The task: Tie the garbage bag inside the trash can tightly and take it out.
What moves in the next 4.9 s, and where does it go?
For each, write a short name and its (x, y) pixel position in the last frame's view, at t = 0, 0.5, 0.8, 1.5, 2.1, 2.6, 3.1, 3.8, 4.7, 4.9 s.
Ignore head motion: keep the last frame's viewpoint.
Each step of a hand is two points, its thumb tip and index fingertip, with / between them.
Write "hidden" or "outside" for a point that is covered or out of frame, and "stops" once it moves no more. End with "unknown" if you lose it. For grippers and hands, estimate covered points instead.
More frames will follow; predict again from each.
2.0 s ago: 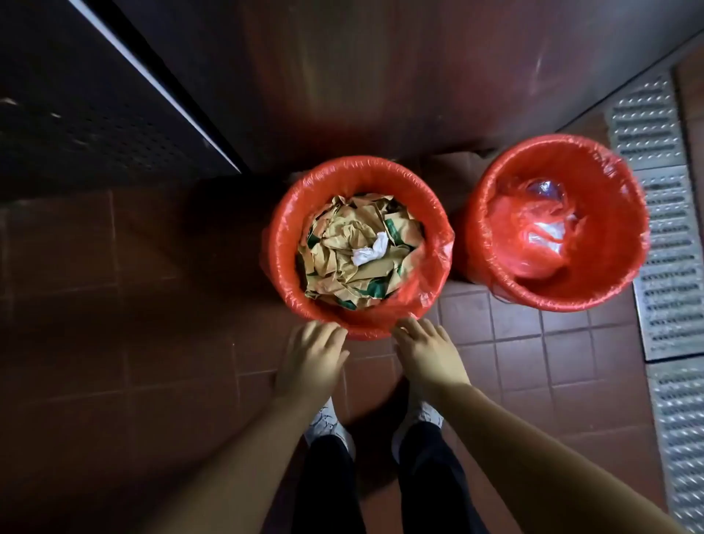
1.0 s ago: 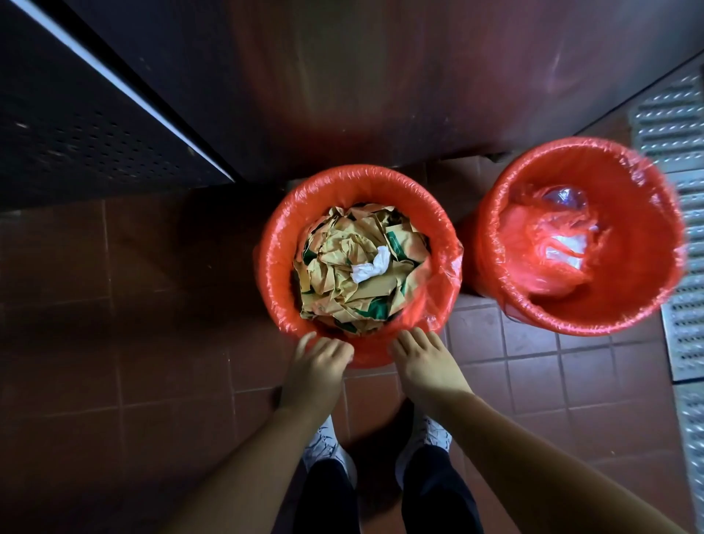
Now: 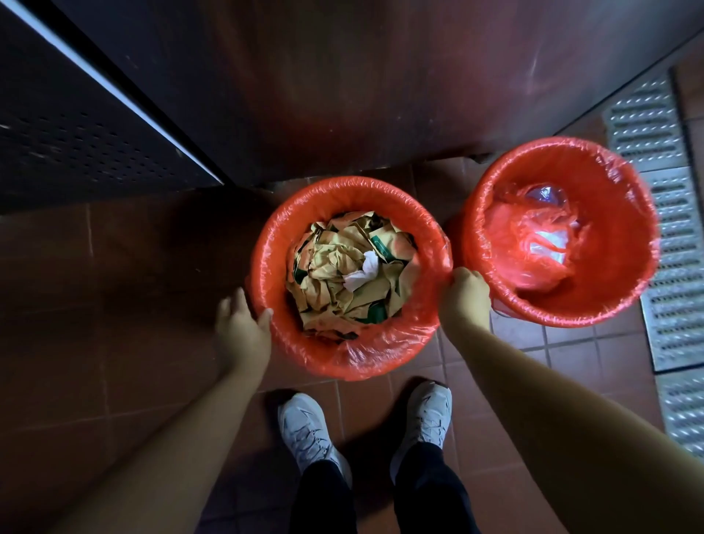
red garbage bag with crumpled brown paper: (352, 277) (350, 279) (354, 287) (352, 292) (356, 281) (364, 283) (373, 284) (385, 304) (374, 328) (373, 334)
left hand: (269, 313)/(243, 294) (266, 302)/(268, 303) (323, 308)/(321, 312) (262, 263)/(260, 269) (312, 284)/(311, 275) (296, 239)/(289, 242) (335, 252)/(334, 258) (301, 281)/(304, 287) (321, 322)/(321, 321) (324, 328)/(321, 325)
right hand: (459, 282)/(452, 280) (381, 291)/(376, 286) (393, 282)/(398, 287) (433, 239)/(433, 241) (439, 283)/(442, 274) (435, 339)/(438, 329) (445, 311)/(447, 305) (493, 311)/(484, 314) (460, 313)/(442, 336) (420, 303)/(410, 338)

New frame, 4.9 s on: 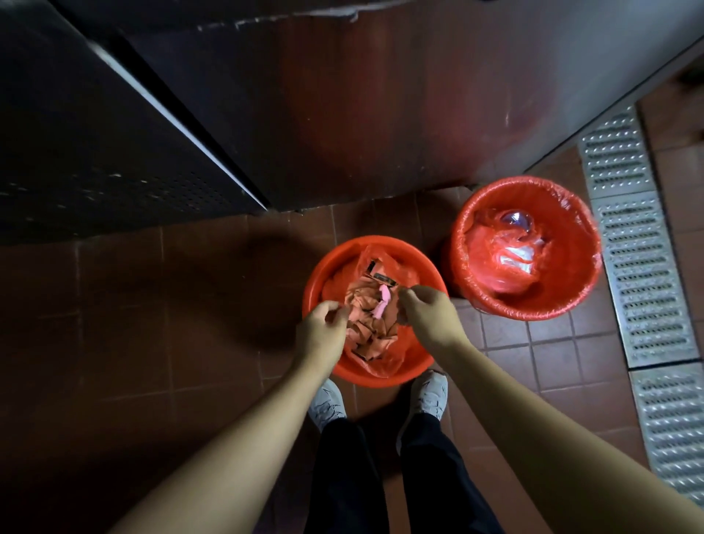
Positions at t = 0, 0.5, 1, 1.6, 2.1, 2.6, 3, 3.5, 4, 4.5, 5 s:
red garbage bag with crumpled brown paper: (375, 310) (370, 316) (356, 305) (361, 311) (357, 304) (360, 301) (358, 313) (366, 310) (354, 315) (362, 302) (355, 307)
left hand: (346, 308)/(344, 307) (330, 314)/(334, 316) (312, 310)/(321, 307) (334, 338)/(342, 330) (313, 316)/(312, 311) (264, 273)/(256, 295) (233, 274)/(230, 294) (316, 311)/(336, 303) (331, 305)/(333, 310) (268, 299)/(255, 299) (244, 272)/(239, 289)
right hand: (404, 292)/(398, 313) (397, 302)/(382, 314) (393, 301)/(365, 303) (361, 328)/(319, 277) (352, 313)/(369, 308) (396, 281)/(412, 285) (429, 328)/(429, 325) (395, 293)/(367, 289) (342, 328)/(332, 305) (406, 320)/(409, 313) (407, 322)/(406, 312)

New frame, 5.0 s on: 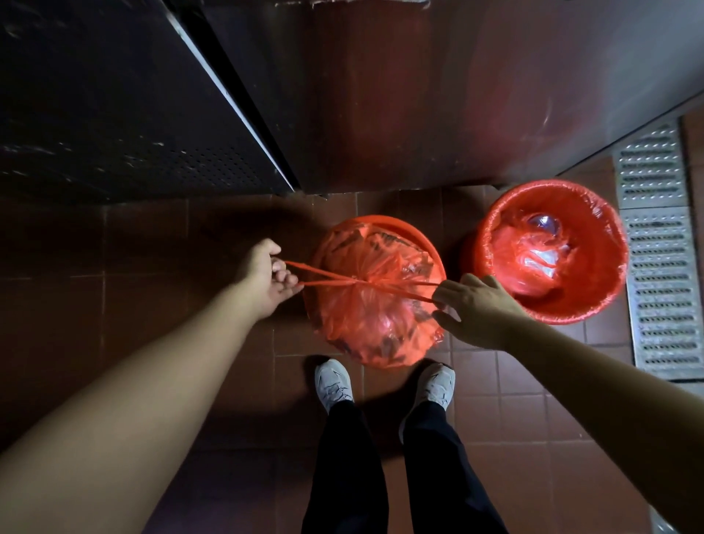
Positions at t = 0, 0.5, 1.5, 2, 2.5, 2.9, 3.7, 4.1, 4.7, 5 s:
red garbage bag with crumpled brown paper: (375, 295) (378, 291) (361, 269) stops
left hand: (281, 249)/(278, 265) (341, 268)/(344, 273) (481, 284)/(485, 282) (529, 267)/(529, 262) (509, 317)/(520, 297) (510, 308)/(518, 306) (490, 229)/(479, 226) (486, 222)/(491, 224) (518, 223)/(502, 203) (498, 225)/(491, 226)
right hand: (434, 313)/(432, 303) (425, 292)/(415, 288) (573, 299)/(562, 296) (634, 288)/(624, 287) (578, 314)/(569, 305) (575, 316)/(568, 317) (625, 266)/(623, 267) (613, 251)/(607, 253) (620, 252)/(642, 244) (629, 268)/(618, 268)

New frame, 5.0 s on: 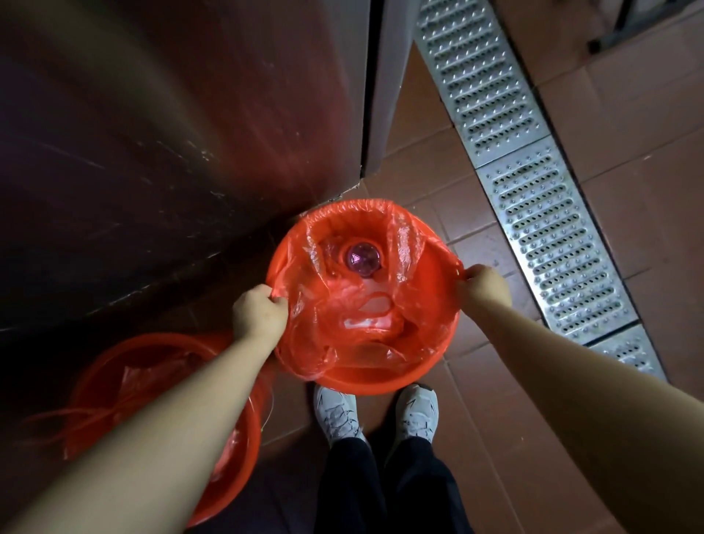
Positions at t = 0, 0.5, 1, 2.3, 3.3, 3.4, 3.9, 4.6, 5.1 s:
red garbage bag with plastic bottle: (363, 292) (359, 289) (374, 308) (369, 303) (347, 316) (351, 317) (359, 334) (353, 315) (348, 329)
left hand: (278, 296)/(275, 297) (293, 271)/(296, 275) (363, 327)/(380, 314) (253, 290)/(250, 309) (213, 269)/(210, 278) (227, 257)/(225, 275) (328, 328)/(349, 312) (262, 309)/(250, 324) (197, 263)/(170, 318)
right hand: (462, 281)/(456, 280) (445, 275)/(442, 279) (420, 317)/(383, 292) (506, 293)/(495, 302) (475, 373)/(484, 385) (467, 350)/(489, 378) (382, 348)/(337, 300) (437, 343)/(462, 366) (456, 360)/(468, 350)

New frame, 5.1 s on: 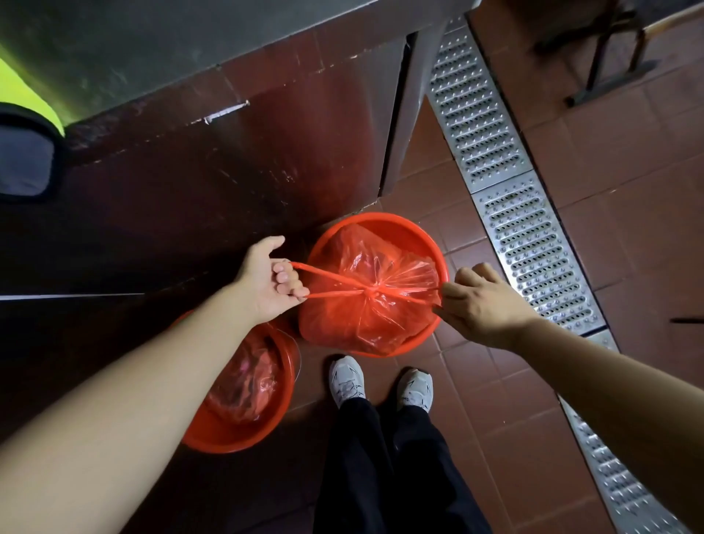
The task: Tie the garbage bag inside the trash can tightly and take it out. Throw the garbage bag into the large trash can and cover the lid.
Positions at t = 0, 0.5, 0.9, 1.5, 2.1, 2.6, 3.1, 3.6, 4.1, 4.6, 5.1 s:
red garbage bag with crumpled brown paper: (242, 380) (242, 380) (242, 380) (242, 380) (242, 380) (236, 381) (204, 400) (168, 428) (10, 499) outside outside
red garbage bag with plastic bottle: (370, 290) (358, 297) (343, 330) (121, 406) (146, 349) (180, 327) (130, 352) (80, 395) outside outside hidden
left hand: (286, 240)/(274, 268) (329, 278)/(331, 289) (314, 329)/(326, 328) (38, 479)/(54, 492) (50, 436)/(62, 423) (143, 373)/(150, 364) (135, 393)/(135, 398) (87, 443)/(84, 454) outside outside unknown
right hand: (436, 307)/(445, 306) (393, 278)/(394, 289) (322, 291)/(321, 305) (157, 372)/(152, 380) (138, 383)/(141, 380) (167, 357)/(173, 357) (149, 354)/(153, 348) (112, 354)/(111, 344) outside outside unknown

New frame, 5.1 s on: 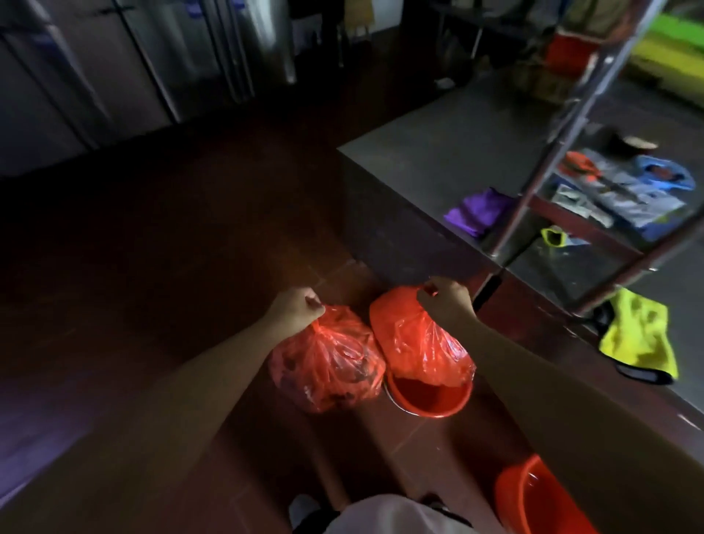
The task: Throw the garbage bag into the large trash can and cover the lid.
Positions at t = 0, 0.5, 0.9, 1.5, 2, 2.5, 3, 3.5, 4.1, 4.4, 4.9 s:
red garbage bag with crumpled brown paper: (328, 361) (128, 362) outside outside outside outside outside hidden hidden hidden hidden
red garbage bag with plastic bottle: (421, 339) (192, 302) (15, 308) outside outside outside outside hidden hidden hidden hidden
left hand: (325, 309)/(321, 309) (78, 315)/(90, 320) outside outside outside unknown
right hand: (422, 296)/(424, 299) (190, 259)/(193, 263) outside outside outside outside unknown

